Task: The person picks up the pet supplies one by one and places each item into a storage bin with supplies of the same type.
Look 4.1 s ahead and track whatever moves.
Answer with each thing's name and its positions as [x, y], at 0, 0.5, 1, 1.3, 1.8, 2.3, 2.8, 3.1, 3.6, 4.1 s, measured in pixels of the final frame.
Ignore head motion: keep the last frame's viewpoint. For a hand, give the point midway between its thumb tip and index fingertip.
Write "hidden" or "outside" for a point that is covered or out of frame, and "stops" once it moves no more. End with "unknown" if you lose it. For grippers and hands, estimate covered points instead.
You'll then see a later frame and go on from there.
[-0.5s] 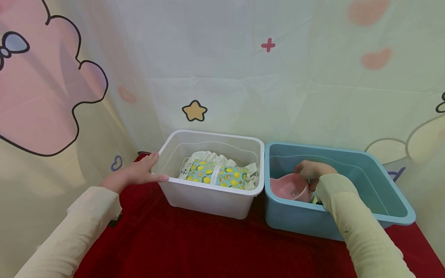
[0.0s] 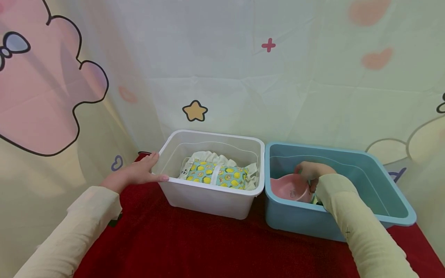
right hand: [293, 177] [293, 176] [282, 176] [281, 176] [283, 172] [284, 169] [287, 164] [290, 162] [293, 159] [302, 155]

